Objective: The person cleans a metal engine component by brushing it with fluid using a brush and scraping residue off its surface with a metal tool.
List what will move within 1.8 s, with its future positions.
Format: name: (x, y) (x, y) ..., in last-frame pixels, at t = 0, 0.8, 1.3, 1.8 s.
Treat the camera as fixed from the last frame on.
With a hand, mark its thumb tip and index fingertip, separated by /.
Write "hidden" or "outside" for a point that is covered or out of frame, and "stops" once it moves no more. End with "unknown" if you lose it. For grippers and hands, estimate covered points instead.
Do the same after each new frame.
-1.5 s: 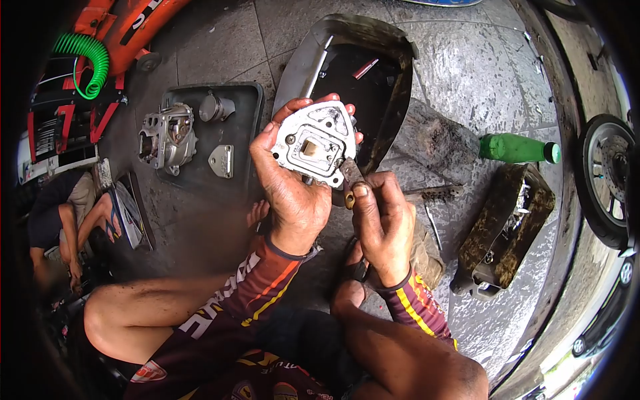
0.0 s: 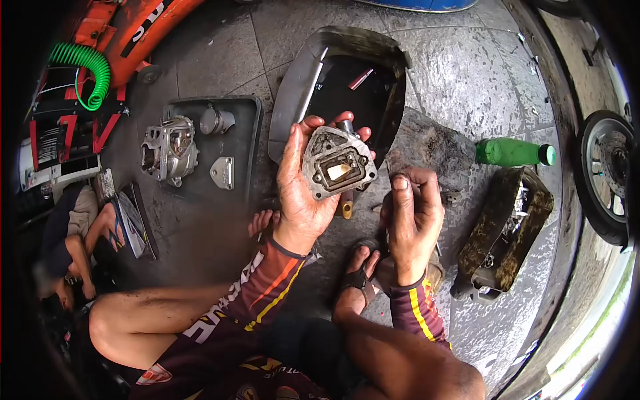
small flat brownish scraper: hidden (333, 197) (368, 186) (409, 171)
left hand: (287, 127)/(322, 118) (264, 135)/(308, 118) (257, 137)/(304, 124) (257, 143)/(311, 124)
right hand: (394, 179)/(392, 184) (345, 204)/(348, 203) (374, 190)/(373, 188) (386, 176)/(384, 177)

